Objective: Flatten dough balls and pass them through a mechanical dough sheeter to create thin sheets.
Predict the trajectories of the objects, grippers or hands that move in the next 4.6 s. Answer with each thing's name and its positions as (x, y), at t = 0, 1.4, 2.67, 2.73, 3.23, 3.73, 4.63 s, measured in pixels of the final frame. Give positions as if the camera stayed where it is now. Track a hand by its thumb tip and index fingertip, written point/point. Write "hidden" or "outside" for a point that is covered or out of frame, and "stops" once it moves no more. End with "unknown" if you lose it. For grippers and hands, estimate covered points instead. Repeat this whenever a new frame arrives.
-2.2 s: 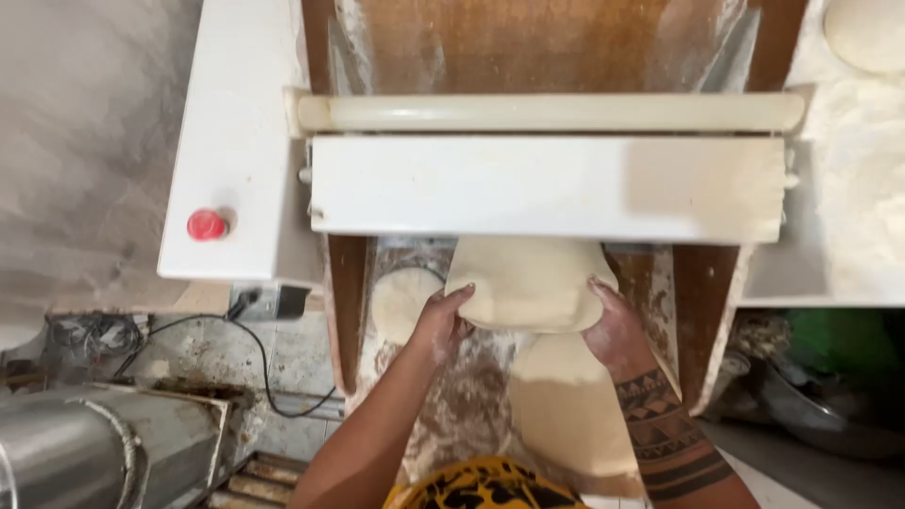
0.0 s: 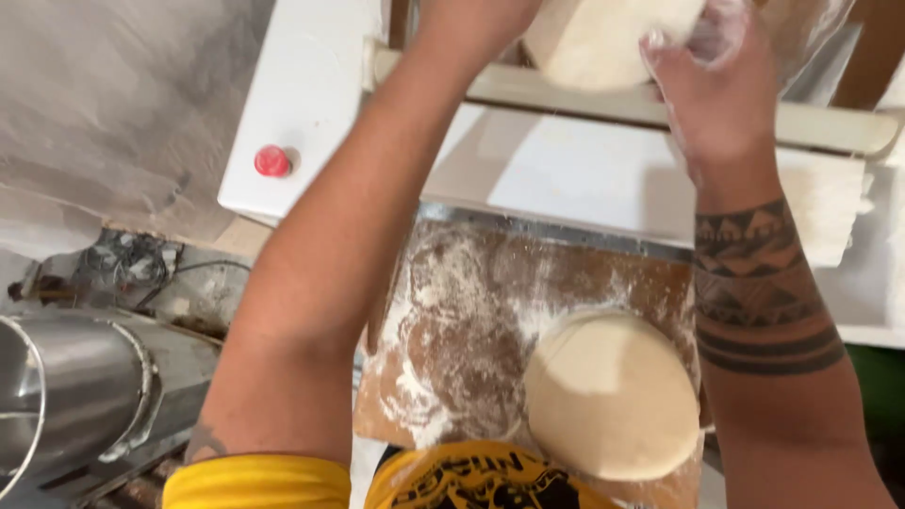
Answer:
flat dough round: (608, 35) (538, 257) outside outside (613, 38) (536, 239) (601, 378)
left hand: (570, 11)/outside (510, 258)/(502, 260) outside (574, 1)/outside (569, 28)/(572, 8) (488, 213)/(502, 215) (533, 360)/(531, 346)
right hand: (646, 34)/(681, 3) (575, 266)/(581, 267) outside outside (656, 37)/(689, 5) (669, 223)/(640, 208) (680, 418)/(699, 384)

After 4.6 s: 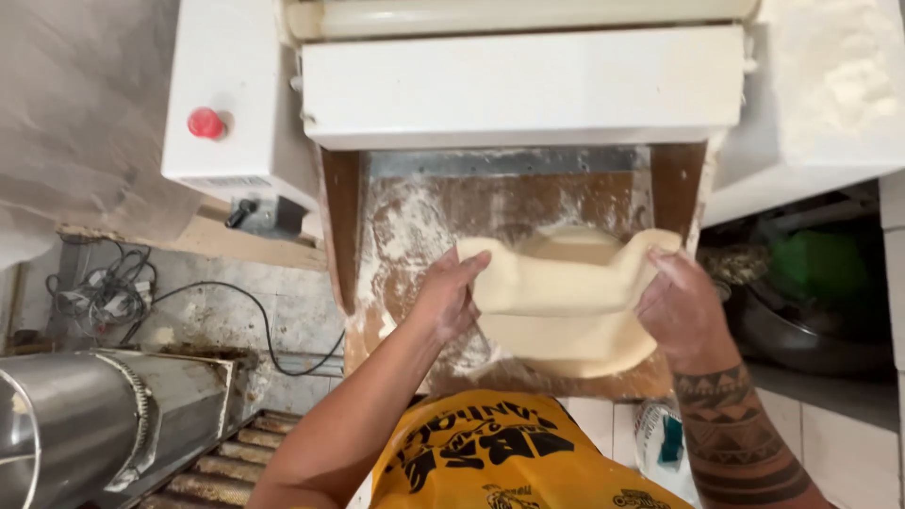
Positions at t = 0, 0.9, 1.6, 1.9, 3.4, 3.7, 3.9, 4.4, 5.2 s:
flat dough round: (563, 280) (579, 305) stops
left hand: (487, 257)/(486, 250) (429, 361)/(432, 359) outside (330, 491)/(332, 488) unknown
right hand: (637, 295)/(648, 262) (815, 220)/(842, 212) unknown

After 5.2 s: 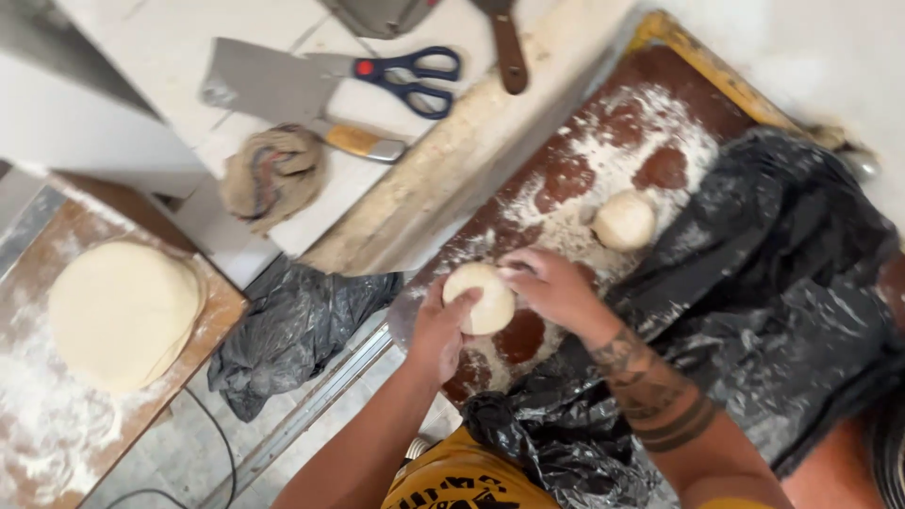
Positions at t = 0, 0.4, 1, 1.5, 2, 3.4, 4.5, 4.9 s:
dough ball: (479, 298) (368, 378) (64, 496) outside outside (7, 461) (15, 459) (17, 442)
dough ball: (624, 221) (629, 213) (309, 366) (53, 381) outside (9, 388) (11, 361) (64, 366)
left hand: (475, 287)/(460, 275) (366, 367)/(355, 352) (66, 491)/(63, 486) outside outside (6, 462)/(1, 454) (24, 419)/(15, 400) outside
right hand: (510, 268)/(511, 254) (569, 231)/(578, 215) (313, 367)/(307, 345) (32, 381)/(37, 354) outside (1, 386)/outside outside (7, 370)/outside

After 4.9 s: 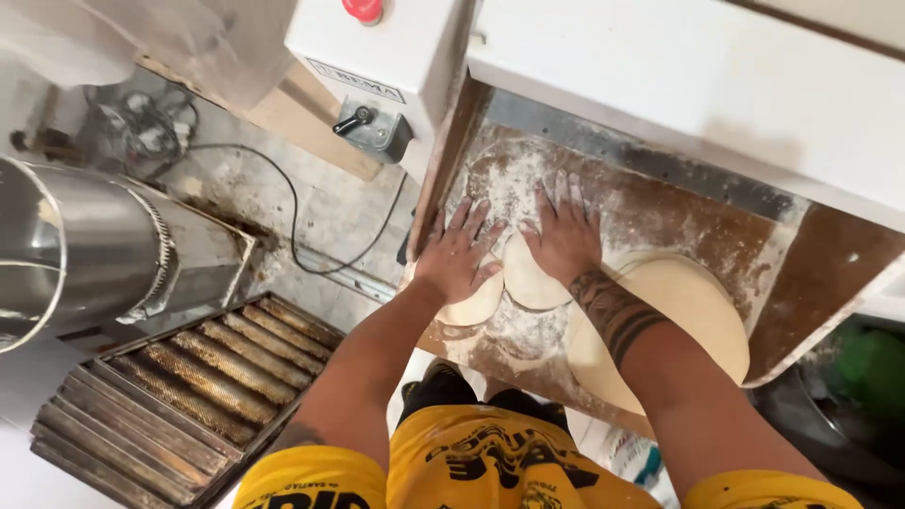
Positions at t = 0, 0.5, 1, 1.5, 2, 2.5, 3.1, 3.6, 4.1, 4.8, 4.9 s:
dough ball: (537, 271) (540, 269) outside outside outside (615, 163) (654, 218) outside outside (641, 159) (641, 155)
left hand: (502, 271)/(504, 227) (445, 323)/(445, 285) (435, 292)/(440, 263) (540, 190)/(544, 182) (596, 123)/(589, 119) (567, 192)/(559, 192) (606, 222)/(573, 241) outside outside (560, 121)/(568, 114) (558, 115)/(575, 109)
right hand: (523, 229)/(541, 189) (559, 263)/(568, 246) outside (644, 183)/(640, 175) (646, 152)/(650, 149) (621, 216)/(616, 224) (694, 261)/(676, 250) outside outside (759, 152)/(729, 131) (784, 144)/(738, 119)

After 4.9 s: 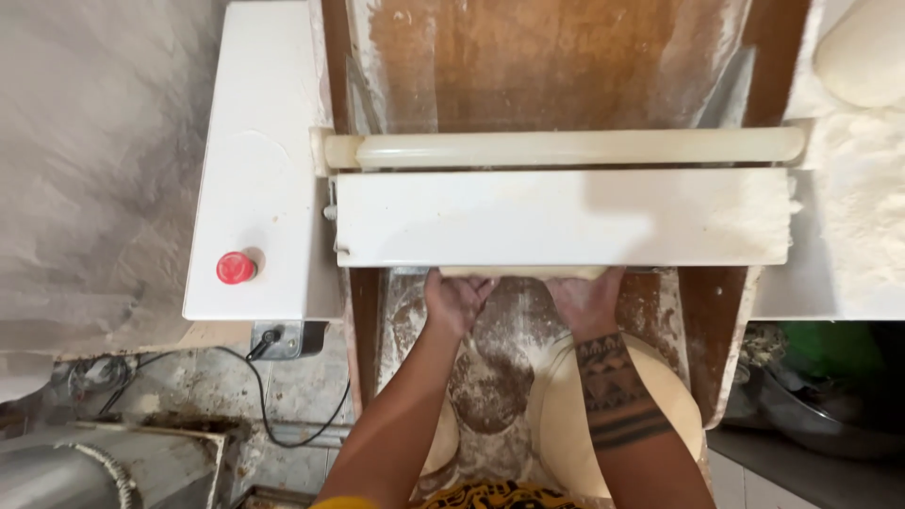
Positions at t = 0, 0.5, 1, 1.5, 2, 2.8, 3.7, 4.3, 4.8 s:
dough ball: (443, 436) (443, 436) (443, 436) (443, 436) (431, 439) (481, 58) (481, 58) (485, 336) (491, 387)
dough ball: (523, 271) (545, 348) (656, 436) (615, 411) stops
left hand: (447, 259)/(461, 246) (479, 363)/(480, 352) (565, 431)/(562, 418) (491, 465)/(484, 446) (433, 435)/(420, 405) (513, 345)/(545, 292) (460, 247)/(463, 246) (477, 334)/(481, 338) (479, 380)/(482, 381)
right hand: (620, 233)/(583, 218) (636, 364)/(631, 368) (740, 479)/(760, 453) (682, 504)/(679, 504) (570, 466)/(565, 454) (557, 442)/(553, 441) (515, 267)/(522, 281) (532, 333)/(538, 329) (562, 361)/(555, 357)

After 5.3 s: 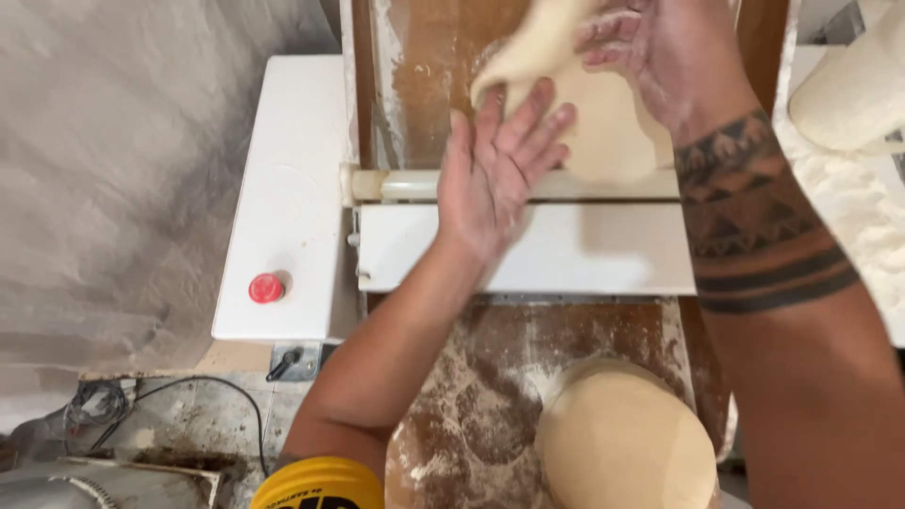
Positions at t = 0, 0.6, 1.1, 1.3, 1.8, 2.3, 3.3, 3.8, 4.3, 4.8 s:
dough ball: (587, 92) (532, 97) (517, 236) (511, 297) (560, 406) outside outside outside outside outside
stack of dough sheets: (625, 441) (625, 441) (625, 441) (625, 441) (625, 441) (625, 441) (636, 465) (640, 476) (630, 464) outside
left hand: (451, 114)/(506, 77) (506, 131)/(492, 123) (447, 301)/(458, 297) (437, 293)/(452, 298) (471, 390)/(471, 382) (584, 485)/(580, 473) (578, 460)/(578, 468) (592, 459)/(585, 469) (633, 479)/(590, 469) outside
right hand: outside (572, 132)/(586, 109) (596, 296)/(573, 292) (593, 307)/(582, 297) (618, 387)/(614, 386) (778, 499)/(775, 471) (731, 499)/(696, 503) (717, 498)/(700, 492) (665, 495)/(672, 477) outside

